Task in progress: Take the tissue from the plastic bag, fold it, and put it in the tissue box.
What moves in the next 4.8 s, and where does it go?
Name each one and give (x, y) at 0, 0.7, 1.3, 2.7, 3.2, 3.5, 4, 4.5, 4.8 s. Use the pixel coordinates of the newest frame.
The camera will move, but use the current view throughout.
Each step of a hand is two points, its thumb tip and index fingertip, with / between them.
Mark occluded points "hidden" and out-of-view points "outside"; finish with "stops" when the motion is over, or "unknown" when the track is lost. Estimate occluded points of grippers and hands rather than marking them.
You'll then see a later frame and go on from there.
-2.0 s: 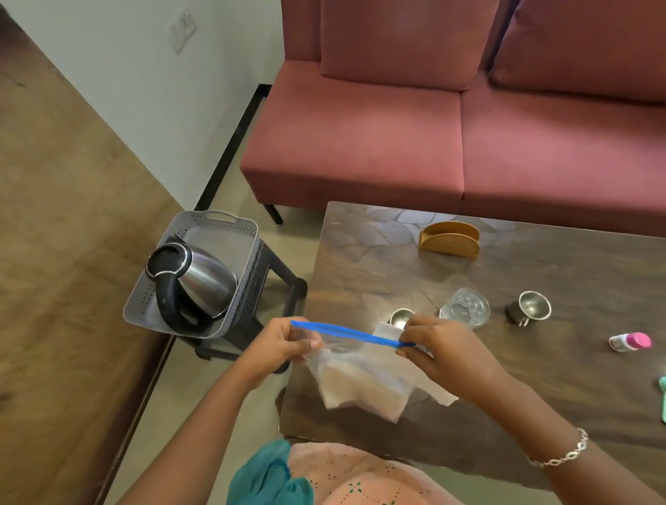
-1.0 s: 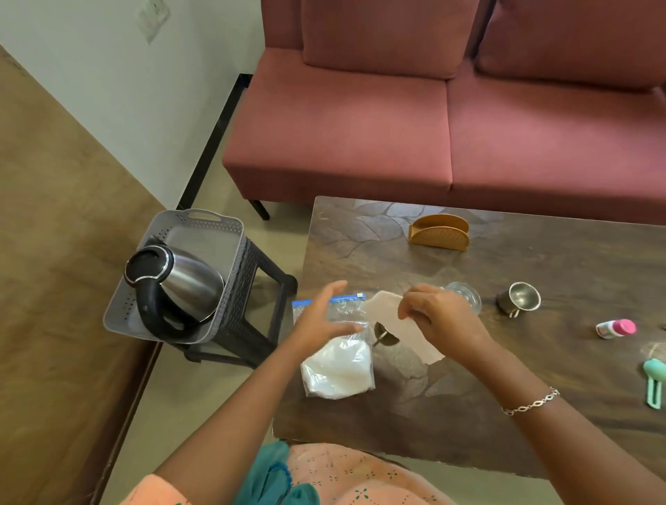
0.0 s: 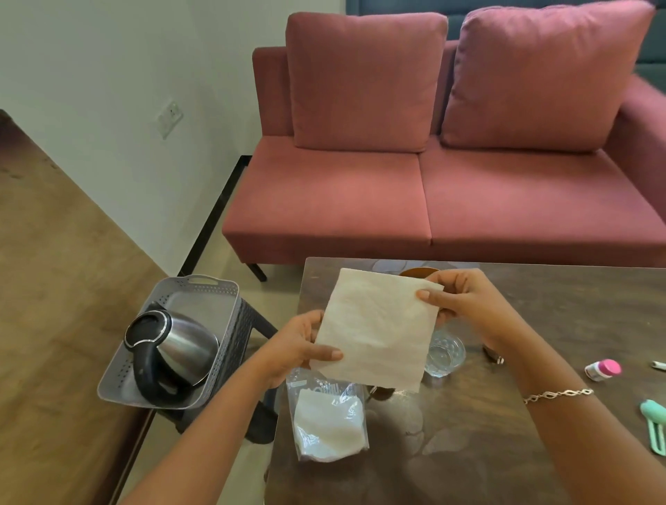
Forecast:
white paper tissue: (377, 329) (389, 308) (378, 268) (363, 298) (364, 307) (402, 299) (462, 248) (425, 260) (418, 271)
left hand: (348, 358)/(345, 327) (324, 309)/(328, 305) (319, 253)/(332, 250) (353, 279)/(359, 270) (354, 295)/(353, 283) (372, 296)/(370, 287) (411, 306)/(413, 302) (421, 302)/(419, 294) (422, 306)/(420, 298)
right hand: (416, 293)/(413, 297) (443, 273)/(440, 274) (439, 238)/(430, 239) (407, 274)/(406, 273) (383, 307)/(384, 300) (426, 293)/(430, 294) (478, 251)/(489, 253) (442, 257)/(442, 255) (436, 268)/(437, 268)

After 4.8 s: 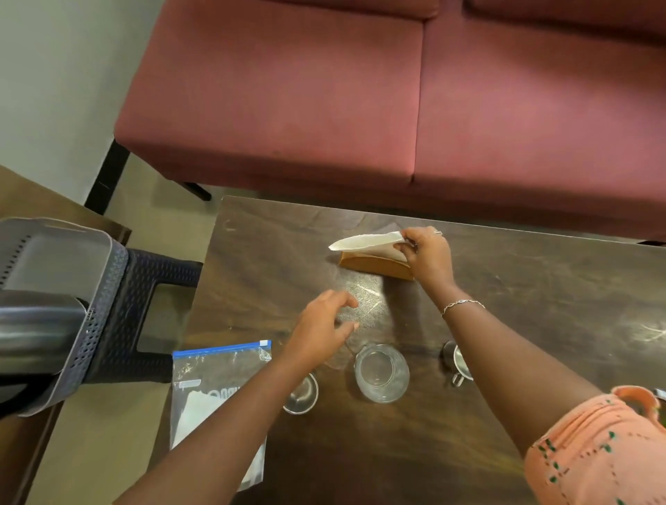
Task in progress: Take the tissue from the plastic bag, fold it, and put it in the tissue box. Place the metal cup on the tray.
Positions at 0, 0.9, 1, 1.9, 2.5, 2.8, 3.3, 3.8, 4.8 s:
clear drinking glass: (381, 373) (381, 373) (381, 373) (375, 370) (376, 370) (407, 346) (464, 282) (477, 266) (484, 271)
left hand: (357, 317)/(359, 301) (361, 345)/(364, 317) (360, 357)/(363, 326) (382, 417)/(373, 355) (370, 409)/(371, 354) (399, 383)/(400, 329) (459, 314)/(445, 262) (450, 311)/(438, 263) (358, 372)/(349, 323)
right hand: (399, 244)/(401, 243) (424, 300)/(422, 285) (425, 323)/(424, 307) (375, 398)/(388, 334) (368, 397)/(389, 337) (397, 372)/(420, 317) (461, 306)/(482, 258) (471, 287)/(492, 244) (445, 337)/(475, 288)

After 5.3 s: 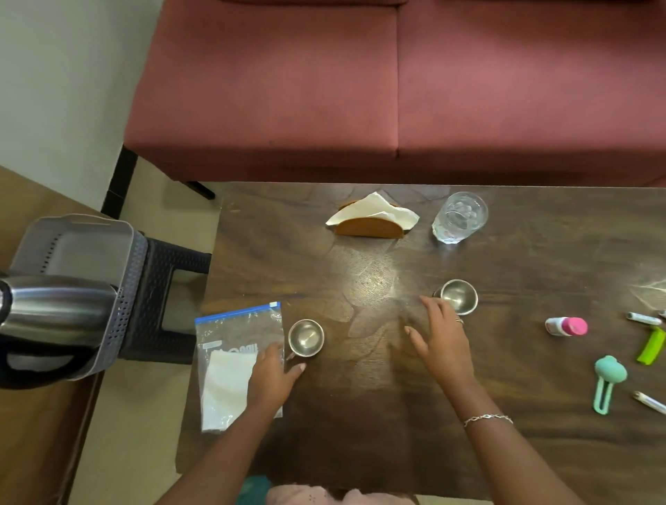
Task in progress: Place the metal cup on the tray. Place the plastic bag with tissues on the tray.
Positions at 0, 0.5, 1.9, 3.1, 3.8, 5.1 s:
small steel cup: (306, 338) (307, 338) (27, 268) (15, 237) (28, 236) outside
small steel cup: (458, 298) (456, 299) (166, 251) (40, 233) (28, 234) (13, 260)
left hand: (302, 363)/(282, 344) (292, 357)/(293, 355) (104, 291)/(95, 296) (50, 260)/(42, 260) (40, 263)/(45, 261) (194, 360)/(191, 360)
right hand: (415, 325)/(428, 299) (434, 318)/(443, 323) (193, 281)/(180, 283) (83, 262)/(69, 259) (73, 263)/(65, 259) (283, 343)/(286, 339)

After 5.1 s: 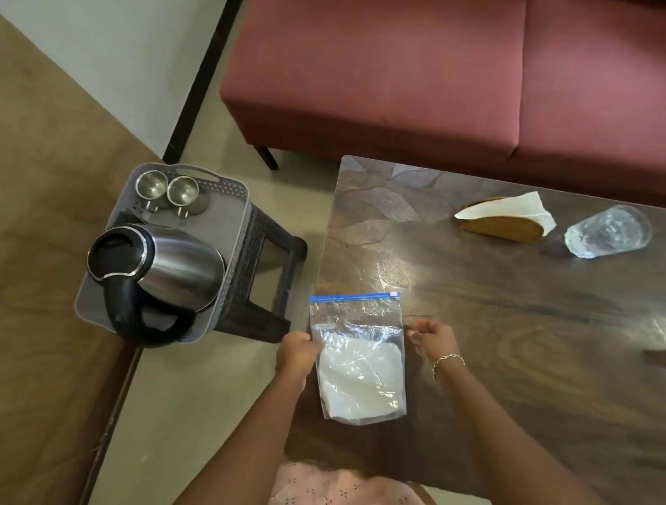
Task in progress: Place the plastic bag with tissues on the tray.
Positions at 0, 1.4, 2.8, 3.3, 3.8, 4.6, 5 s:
clear zip bag of tissues: (359, 359) (518, 255) outside outside outside outside outside
left hand: (324, 341)/(321, 340) (422, 350)/(416, 346) outside outside outside/(665, 291) outside/(660, 270) unknown
right hand: (409, 336)/(409, 331) (574, 289)/(623, 287) outside outside outside outside outside

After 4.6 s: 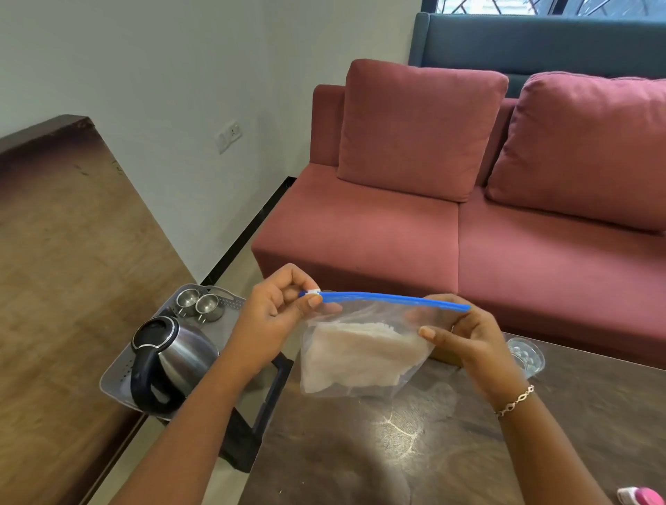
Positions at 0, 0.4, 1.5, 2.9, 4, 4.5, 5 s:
clear zip bag of tissues: (366, 346) (367, 334) (367, 328) (232, 308) (181, 317) (186, 326) (201, 323)
left hand: (327, 293)/(317, 297) (322, 311)/(330, 291) (334, 332)/(335, 309) (188, 306)/(163, 266) (146, 311)/(157, 306) (147, 323)/(161, 309) (152, 298)/(149, 294)
right hand: (417, 332)/(416, 307) (415, 319)/(414, 316) (399, 339)/(395, 314) (241, 284)/(235, 273) (186, 315)/(182, 305) (190, 321)/(191, 312) (220, 325)/(225, 306)

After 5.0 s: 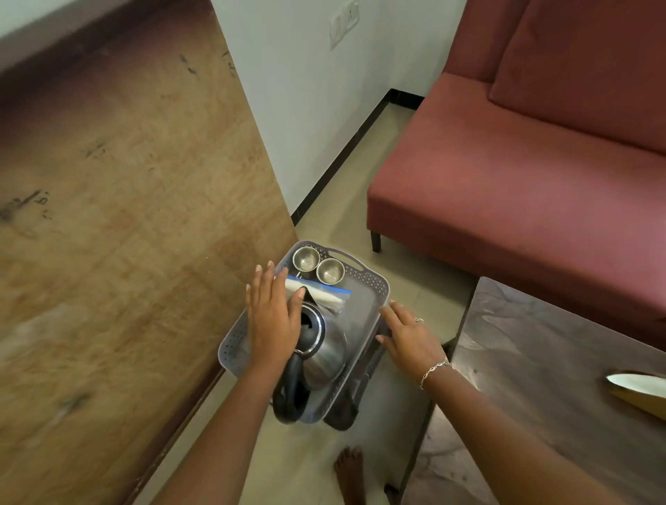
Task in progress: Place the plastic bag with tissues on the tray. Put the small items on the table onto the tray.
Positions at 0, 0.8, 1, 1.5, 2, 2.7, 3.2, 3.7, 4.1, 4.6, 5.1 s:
small white bottle with pink cap: outside outside outside outside outside outside outside outside outside outside (396, 475)
mint green plastic scoop clip: hidden outside outside outside outside outside outside outside outside outside (469, 459)
left hand: (301, 288)/(286, 271) outside outside outside outside outside outside outside outside outside (394, 471)/(396, 442)
right hand: (377, 329)/(380, 300) outside outside outside outside outside outside outside outside outside (480, 490)/(479, 474)

